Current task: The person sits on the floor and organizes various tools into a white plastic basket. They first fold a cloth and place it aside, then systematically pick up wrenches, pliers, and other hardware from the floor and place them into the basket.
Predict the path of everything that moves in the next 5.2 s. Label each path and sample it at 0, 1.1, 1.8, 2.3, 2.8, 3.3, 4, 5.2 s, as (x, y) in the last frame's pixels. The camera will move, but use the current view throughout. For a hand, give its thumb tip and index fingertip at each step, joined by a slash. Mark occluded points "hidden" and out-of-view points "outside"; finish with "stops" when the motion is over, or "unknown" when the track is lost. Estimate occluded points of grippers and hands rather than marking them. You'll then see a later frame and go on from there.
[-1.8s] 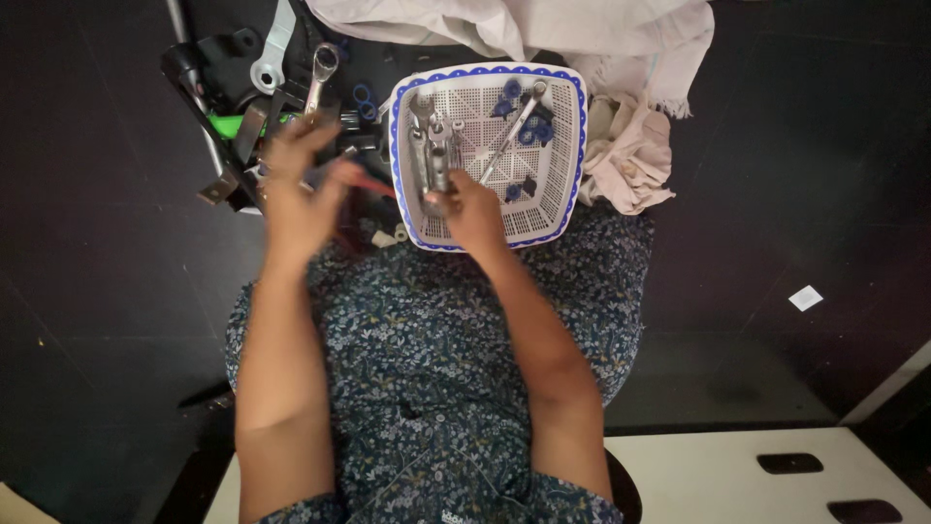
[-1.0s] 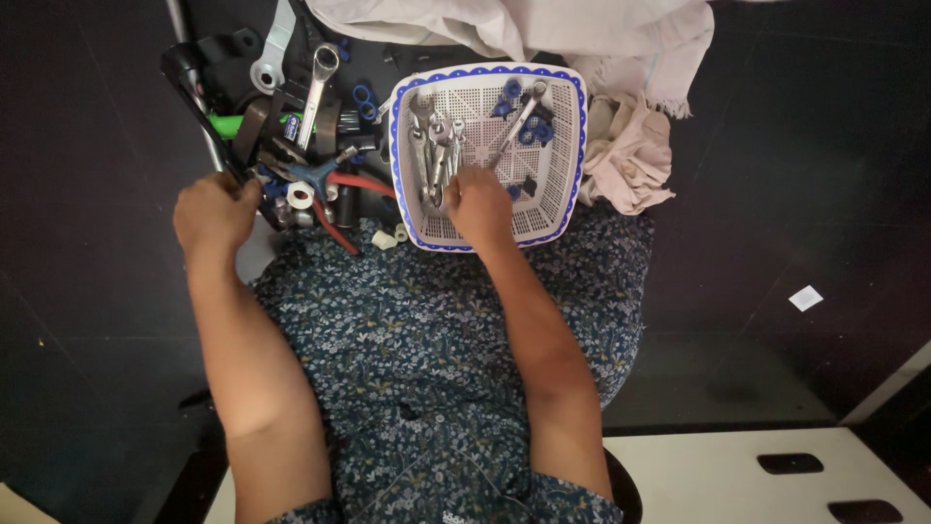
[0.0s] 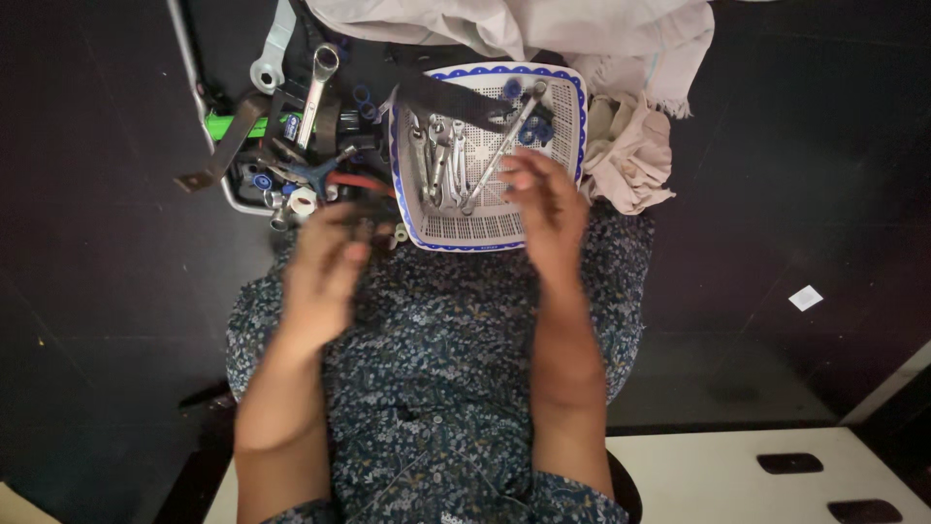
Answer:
black bracket tool with loop handle: (384, 153) (492, 155) (490, 147) stops
flat grey spanner: (279, 35) (279, 35) (279, 35) (279, 26) (290, 69) (466, 169) (439, 154) (439, 154)
left hand: (363, 249)/(362, 235) (502, 253)/(508, 220) (242, 98)/(225, 77) (277, 64)/(256, 53) (276, 127)/(270, 119) (327, 241)/(304, 213) (383, 132)/(381, 97) (367, 98)/(356, 84)
right hand: (519, 175)/(521, 150) (498, 177)/(499, 155) (497, 156)/(500, 138) (496, 146)/(503, 127) (453, 177)/(450, 158) (457, 212)/(461, 210) (454, 189)/(460, 170) (456, 177)/(463, 156)

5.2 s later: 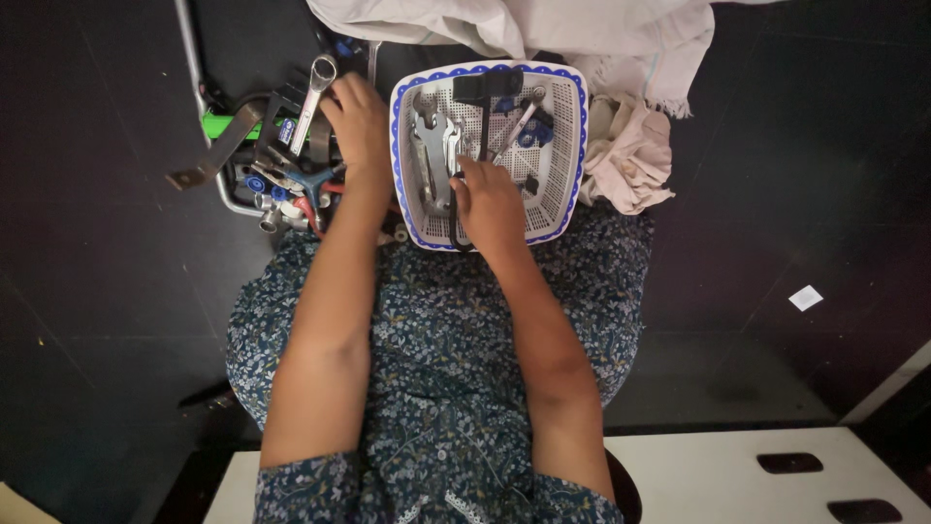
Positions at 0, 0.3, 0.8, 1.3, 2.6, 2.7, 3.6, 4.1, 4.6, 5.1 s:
slim open-end wrench: (372, 64) (377, 73) (384, 146) (460, 165) hidden hidden hidden hidden hidden hidden
blue Y-shaped socket wrench: (311, 182) (311, 182) (311, 182) (311, 182) (295, 197) (303, 207) (512, 152) stops
red-handled pliers: (316, 192) (316, 192) (316, 192) (316, 192) (316, 192) (316, 192) (316, 192) (314, 191) (332, 210) (370, 230)
left hand: (365, 103)/(354, 88) (378, 103)/(370, 98) (380, 177)/(380, 180) (359, 249)/(355, 212) (305, 196)/(297, 174) (315, 212)/(309, 192) (283, 171)/(245, 139) (292, 170)/(268, 150) (298, 209)/(263, 160) (305, 286)/(239, 202)
right hand: (453, 180)/(460, 159) (452, 179)/(460, 156) (467, 180)/(475, 153) (461, 196)/(460, 172) (423, 195)/(433, 173) (403, 222)/(410, 191) (503, 170)/(506, 180) (496, 158)/(512, 139) (365, 242)/(364, 193) (377, 237)/(365, 221)

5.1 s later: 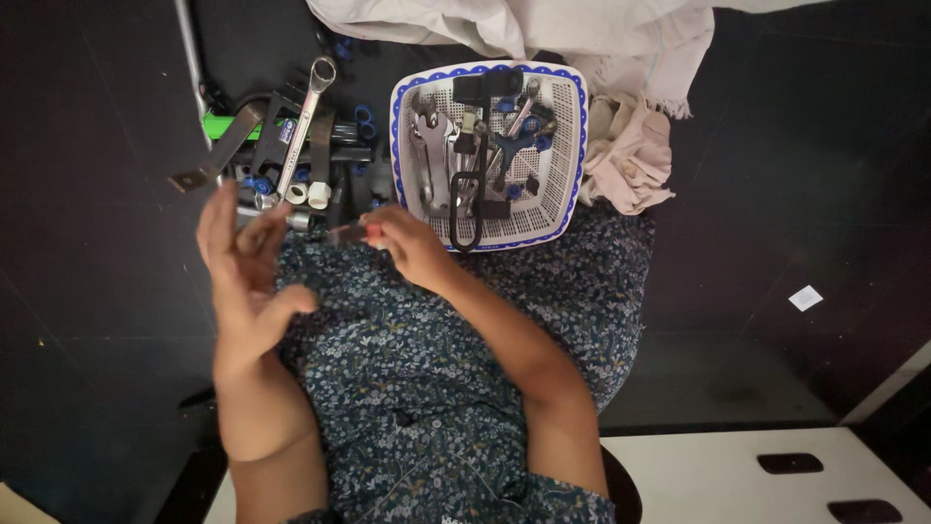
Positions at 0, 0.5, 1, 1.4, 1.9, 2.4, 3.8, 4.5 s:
red-handled pliers: (370, 231) (396, 184) (524, 167) (521, 149) (526, 146) (520, 141) stops
dark bent metal strip: (320, 144) (320, 144) (320, 144) (320, 144) (320, 144) (322, 137) hidden (541, 139)
left hand: (305, 288)/(238, 203) (357, 261)/(384, 198) (239, 177)/(238, 163) (305, 167)/(278, 164) (292, 171)/(286, 170) (328, 154)/(291, 147) (340, 210)/(323, 172) (357, 177)/(364, 141)
right hand: (377, 236)/(365, 220) (420, 203)/(414, 175) (539, 188)/(532, 176) (526, 176)/(530, 150) (506, 184)/(513, 152) (500, 185)/(507, 155) (460, 236)/(463, 200) (539, 211)/(537, 171)

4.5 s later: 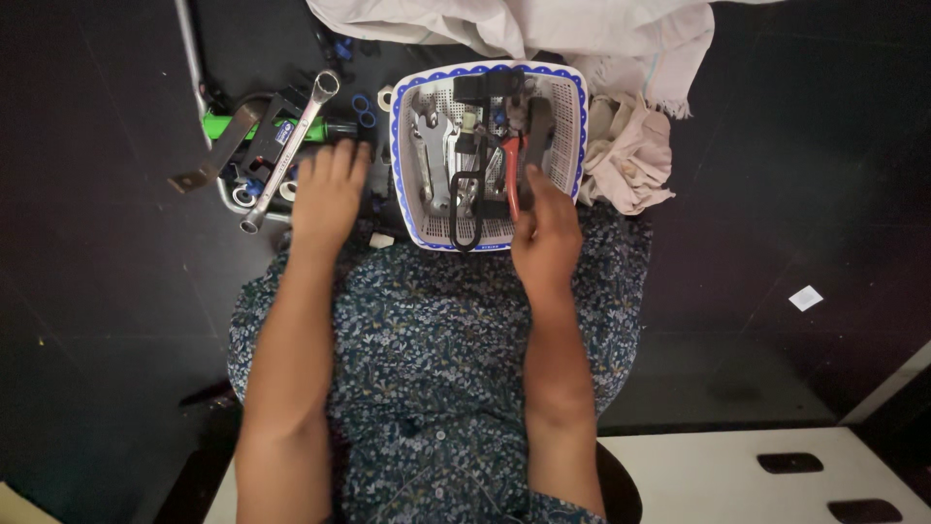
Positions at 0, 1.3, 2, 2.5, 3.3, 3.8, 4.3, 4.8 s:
blue plastic rings: (364, 111) hidden hidden (350, 99) (451, 136) stops
white plastic ring fitting: (386, 99) (386, 99) (369, 90) (357, 84) (463, 206) stops
blue plastic fitting: (343, 48) (343, 48) (343, 48) (343, 48) hidden hidden (334, 39) (373, 63)
left hand: (354, 177)/(362, 140) (370, 135)/(356, 93) (380, 138)/(386, 81) (364, 96)/(349, 73) (368, 79)/(338, 27) (362, 36)/outside (348, 42)/outside (356, 65)/(344, 24)
right hand: (536, 212)/(535, 171) (489, 183)/(481, 146) (485, 178)/(479, 142) (486, 169)/(482, 138) (492, 168)/(488, 135) (478, 158)/(477, 131) (475, 163)/(470, 133) (471, 165)/(469, 133)

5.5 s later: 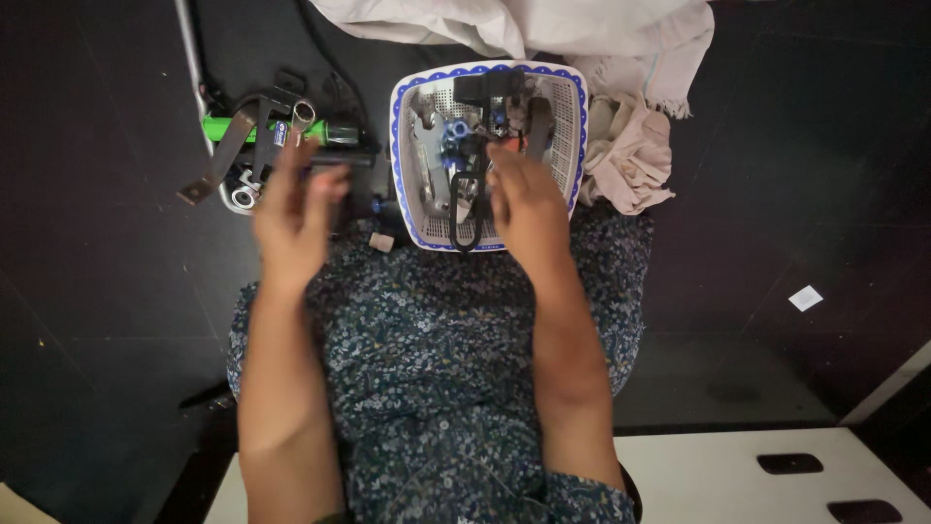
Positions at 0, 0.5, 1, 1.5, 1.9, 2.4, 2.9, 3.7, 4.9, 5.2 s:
small blue and black connector: (377, 204) (376, 208) hidden hidden hidden hidden (414, 109) stops
left hand: (322, 181)/(294, 134) (262, 222)/(244, 197) (295, 186)/(268, 155) (328, 201)/(305, 171) (305, 183)/(294, 166) (374, 225)/(358, 211) (376, 239)/(361, 216) (356, 227)/(353, 210) (429, 224)/(406, 186) (423, 226)/(377, 174)
right hand: (497, 180)/(492, 149) (366, 239)/(367, 222) (358, 217)/(359, 195) (370, 211)/(380, 200) (369, 235)/(366, 218) (425, 166)/(448, 136) (382, 192)/(386, 169) (367, 214)/(369, 211) (456, 225)/(477, 199) (445, 233)/(466, 188)

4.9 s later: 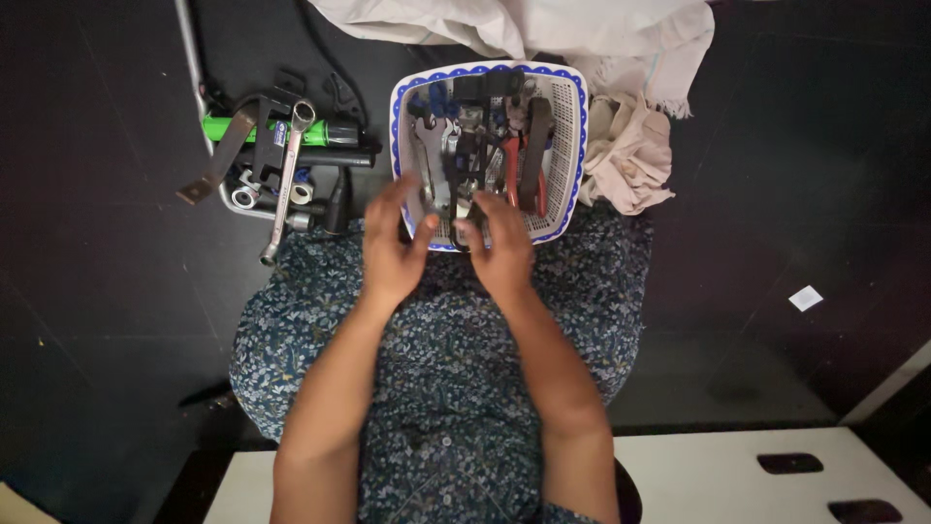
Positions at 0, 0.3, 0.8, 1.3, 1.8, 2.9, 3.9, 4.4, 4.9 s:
black bracket tool with loop handle: (482, 153) (482, 154) (481, 151) (462, 158) (396, 178) (328, 136) stops
dark bent metal strip: (535, 151) (535, 151) (535, 151) (535, 151) (535, 151) (523, 143) (538, 142) (530, 121) (530, 121)
left hand: (431, 218)/(408, 180) (424, 221)/(378, 168) (410, 215)/(373, 156) (422, 204)/(388, 162) (434, 245)/(407, 229) (380, 176)/(343, 171) (375, 182)/(317, 138) (363, 177)/(311, 135) (371, 185)/(335, 146)
right hand: (459, 219)/(479, 193) (447, 227)/(468, 183) (464, 223)/(479, 206) (471, 238)/(479, 225) (429, 287)/(432, 266) (492, 192)/(537, 144) (535, 171)/(538, 162) (518, 167)/(533, 143) (471, 179)/(508, 148)

